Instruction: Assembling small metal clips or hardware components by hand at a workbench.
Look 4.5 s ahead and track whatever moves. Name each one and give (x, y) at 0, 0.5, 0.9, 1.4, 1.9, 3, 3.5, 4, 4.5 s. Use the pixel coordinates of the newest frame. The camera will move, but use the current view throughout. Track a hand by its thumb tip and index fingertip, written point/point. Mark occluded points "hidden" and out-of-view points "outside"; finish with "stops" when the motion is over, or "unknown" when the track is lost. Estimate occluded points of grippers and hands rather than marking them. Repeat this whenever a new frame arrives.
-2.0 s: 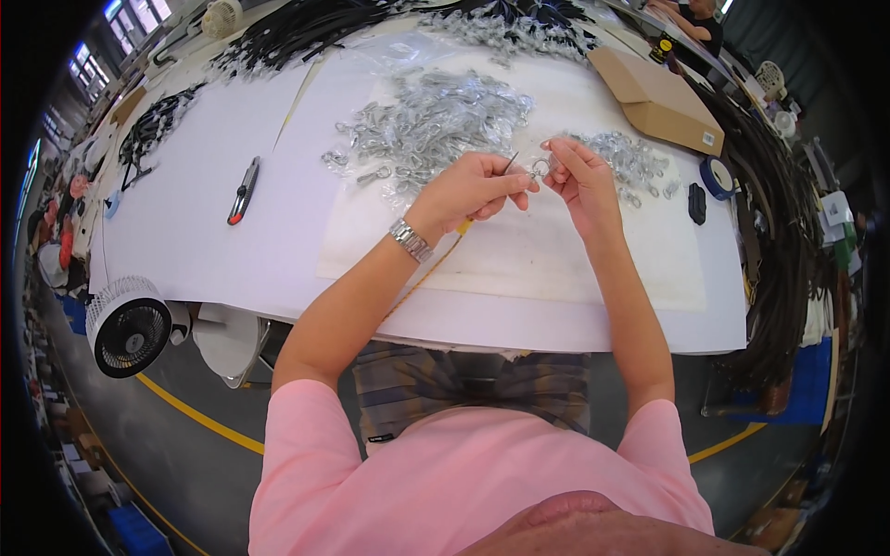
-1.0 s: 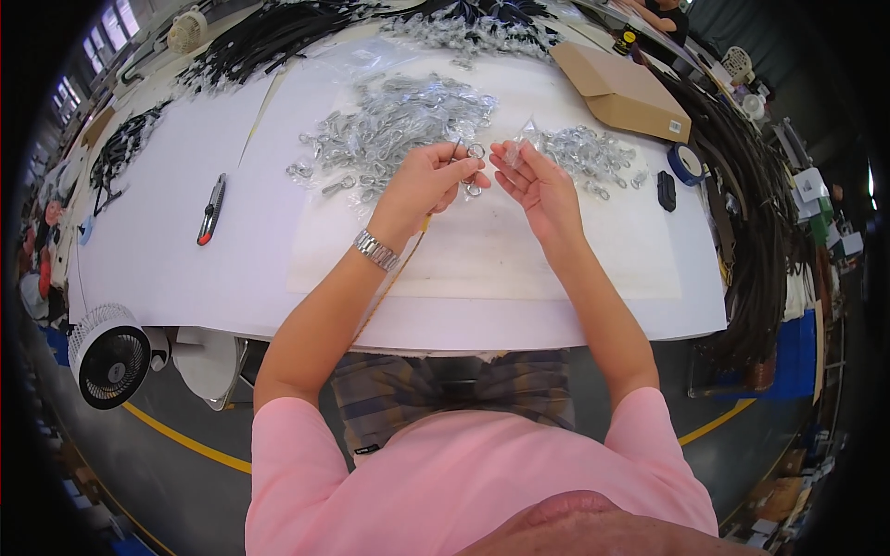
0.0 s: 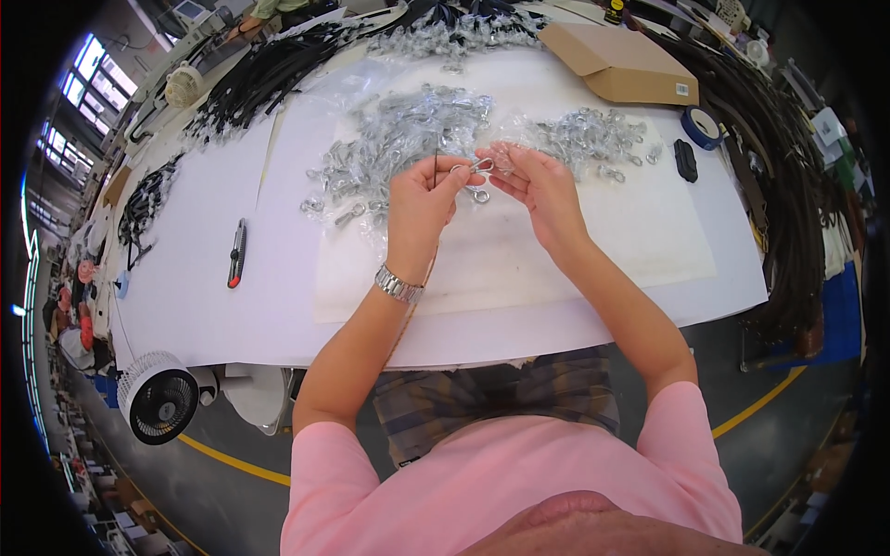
yellow-handled awl with cord: (437, 203) (439, 202) (441, 201) (442, 202) (442, 199) (428, 184) stops
metal snap hook with plastic sleeve: (477, 167) (480, 172) (482, 167) (481, 163) (487, 160) (478, 185) (474, 186) (477, 183) (471, 190)
right hand: (517, 144)/(495, 146) (521, 140)/(498, 150) (512, 146)/(487, 152) (507, 150)/(482, 155) (514, 138)/(482, 140) (484, 175)/(469, 182) (482, 179)/(470, 183) (489, 171)/(477, 177) (483, 180)/(471, 191)

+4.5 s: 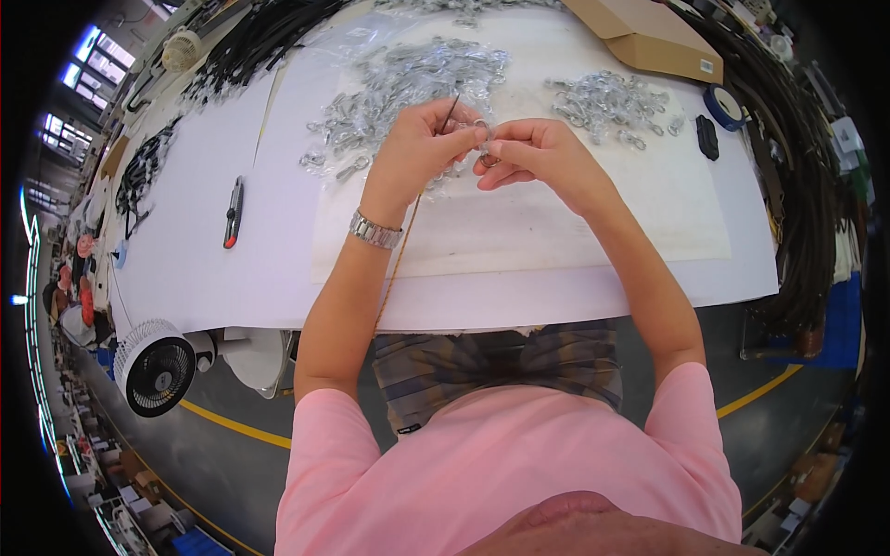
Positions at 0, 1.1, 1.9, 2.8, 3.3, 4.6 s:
yellow-handled awl with cord: (437, 143) (451, 155) (436, 136) (433, 142) (445, 159) (443, 153)
metal snap hook with plastic sleeve: hidden hidden (498, 151) (491, 142) (500, 129) (476, 115)
left hand: (484, 130)/(482, 127) (490, 132)/(505, 139) (465, 116)/(470, 121) (479, 123)/(470, 133) (486, 124)/(482, 137) (487, 123)/(487, 128)
right hand: (497, 135)/(483, 146) (505, 126)/(499, 138) (496, 155)/(503, 145) (499, 135)/(495, 138) (514, 117)/(512, 123) (543, 100)/(522, 106)

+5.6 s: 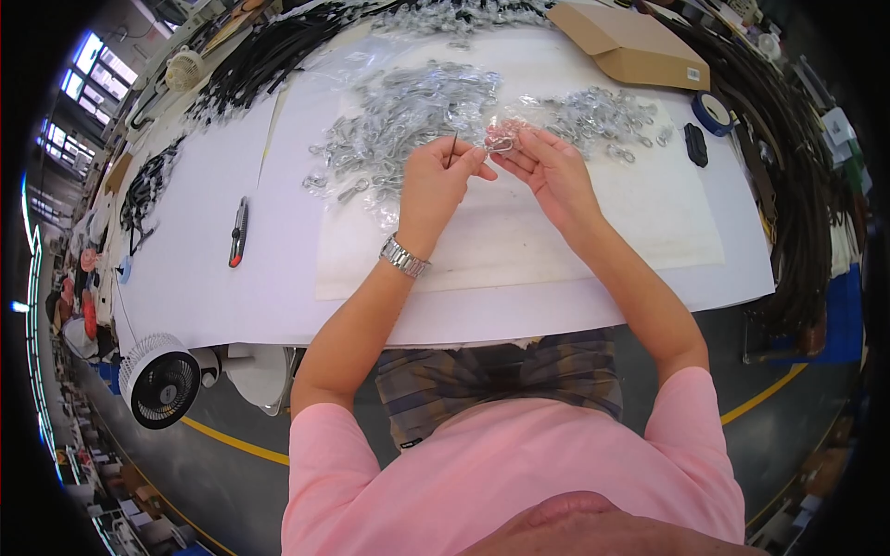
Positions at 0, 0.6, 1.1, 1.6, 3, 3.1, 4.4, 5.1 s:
yellow-handled awl with cord: (444, 175) (438, 173) (443, 172) (445, 165) (444, 166) (437, 164) (440, 153) (434, 173)
metal snap hook with plastic sleeve: (498, 143) (501, 141) (487, 166) (482, 159) (528, 131) (545, 116) hidden hidden
metal snap hook with plastic sleeve: hidden hidden hidden hidden hidden hidden (496, 151) (478, 164)
left hand: (486, 153)/(483, 160) (479, 143)/(479, 159) (483, 146)/(477, 154) (476, 142)/(477, 147) (469, 149)/(483, 143) (466, 147)/(479, 142) (477, 140)/(477, 127) (475, 152)/(467, 169)
right hand: (527, 128)/(506, 124) (507, 135)/(492, 125) (487, 159)/(478, 156) (486, 170)/(486, 170) (537, 122)/(529, 131) (556, 106)/(545, 109) (512, 152)/(517, 151) (495, 149)/(492, 155)

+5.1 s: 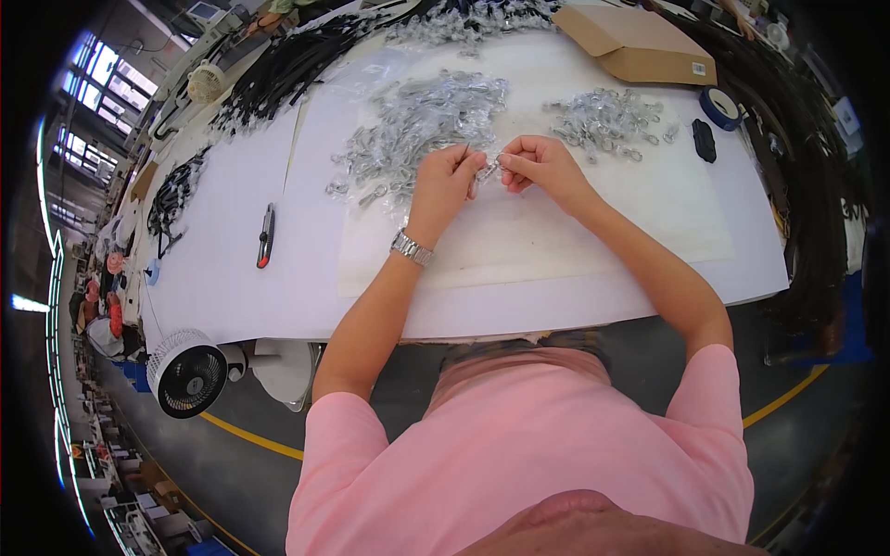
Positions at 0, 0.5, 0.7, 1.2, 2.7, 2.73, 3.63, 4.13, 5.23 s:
yellow-handled awl with cord: (448, 178) (473, 196) (484, 200) (474, 193) (476, 193) (477, 193) (464, 178) (461, 190) (459, 170)
metal snap hook with plastic sleeve: (489, 168) (511, 159) (516, 167) (508, 161) (507, 159) (509, 159) (497, 169) (502, 167) hidden
left hand: (486, 157)/(479, 174) (507, 169)/(513, 178) (515, 171)/(523, 179) (507, 169)/(510, 174) (508, 161)/(504, 147) (505, 158)/(506, 148) (488, 153)/(493, 152) (495, 173)/(513, 166) (483, 155)/(492, 160)
right hand: (504, 153)/(502, 159) (519, 142)/(521, 156) (529, 129)/(532, 142) (538, 140)/(519, 147) (525, 154)/(502, 164) (527, 149)/(504, 160) (507, 177)/(509, 191) (516, 169)/(506, 175) (545, 105)/(531, 79)

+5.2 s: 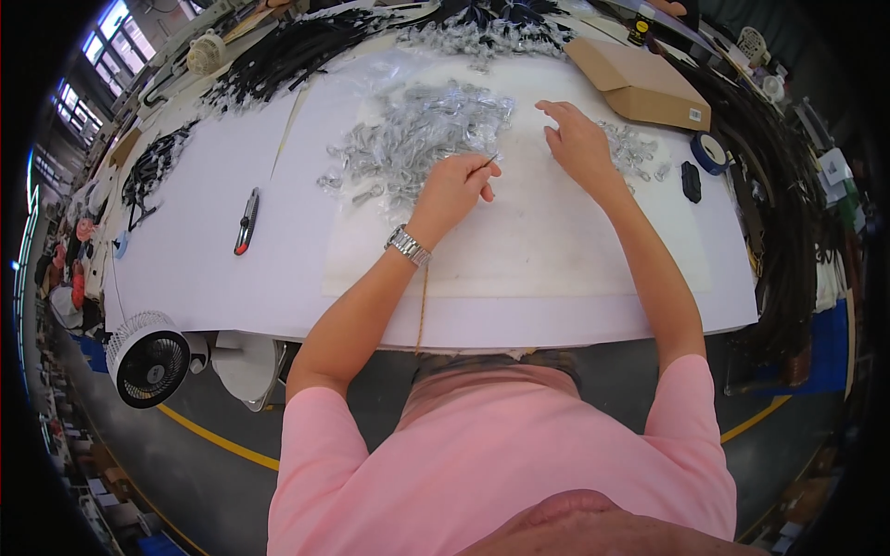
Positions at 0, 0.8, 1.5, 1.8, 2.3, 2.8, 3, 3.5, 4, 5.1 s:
yellow-handled awl with cord: (464, 181) (447, 166) (454, 172) (453, 174) (456, 173) (430, 162) (465, 183) (469, 183) (480, 197) (471, 193)
metal snap hook with plastic sleeve: hidden (501, 175) (498, 175) (502, 173) (513, 189) (513, 185) (513, 190) (517, 198) (526, 170) (509, 163)
left hand: (491, 170)/(497, 176) (473, 144)/(475, 149) (491, 161)/(488, 161) (486, 159)/(486, 143) (496, 168)/(487, 173) (469, 136)/(455, 141) (508, 167)/(491, 174) (508, 174)/(499, 174) (517, 170)/(524, 165) (511, 169)/(511, 176)
right hand: (554, 132)/(546, 105) (507, 167)/(500, 168) (513, 174)/(507, 179) (508, 179)/(508, 188) (515, 203)/(505, 200) (513, 188)/(511, 202) (514, 187)/(509, 196) (514, 189)/(504, 199) (534, 153)/(516, 161) (551, 149)/(526, 153)

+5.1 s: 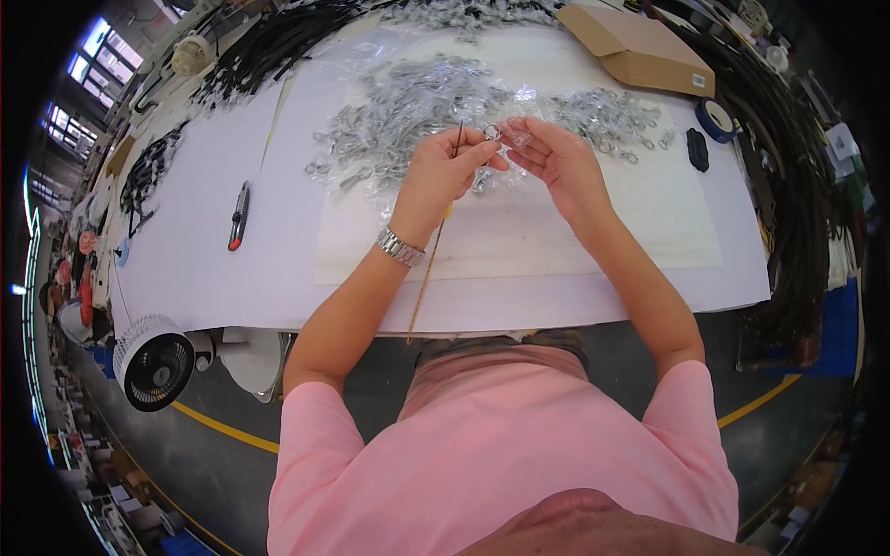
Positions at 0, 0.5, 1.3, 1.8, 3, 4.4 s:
yellow-handled awl with cord: (453, 170) (450, 160) (450, 165) (457, 167) (451, 161) (432, 151)
metal snap hook with plastic sleeve: (492, 135) (492, 137) (502, 136) (505, 130) (493, 160) hidden
left hand: (494, 140)/(495, 148) (486, 132)/(493, 131) (492, 137)/(490, 143) (498, 133)/(495, 148) (480, 138)/(485, 135) (456, 122)/(474, 128)
right hand: (535, 117)/(510, 122) (536, 115)/(515, 126) (533, 119)/(507, 122) (520, 122)/(491, 126) (498, 162)/(492, 178) (517, 160)/(510, 151)

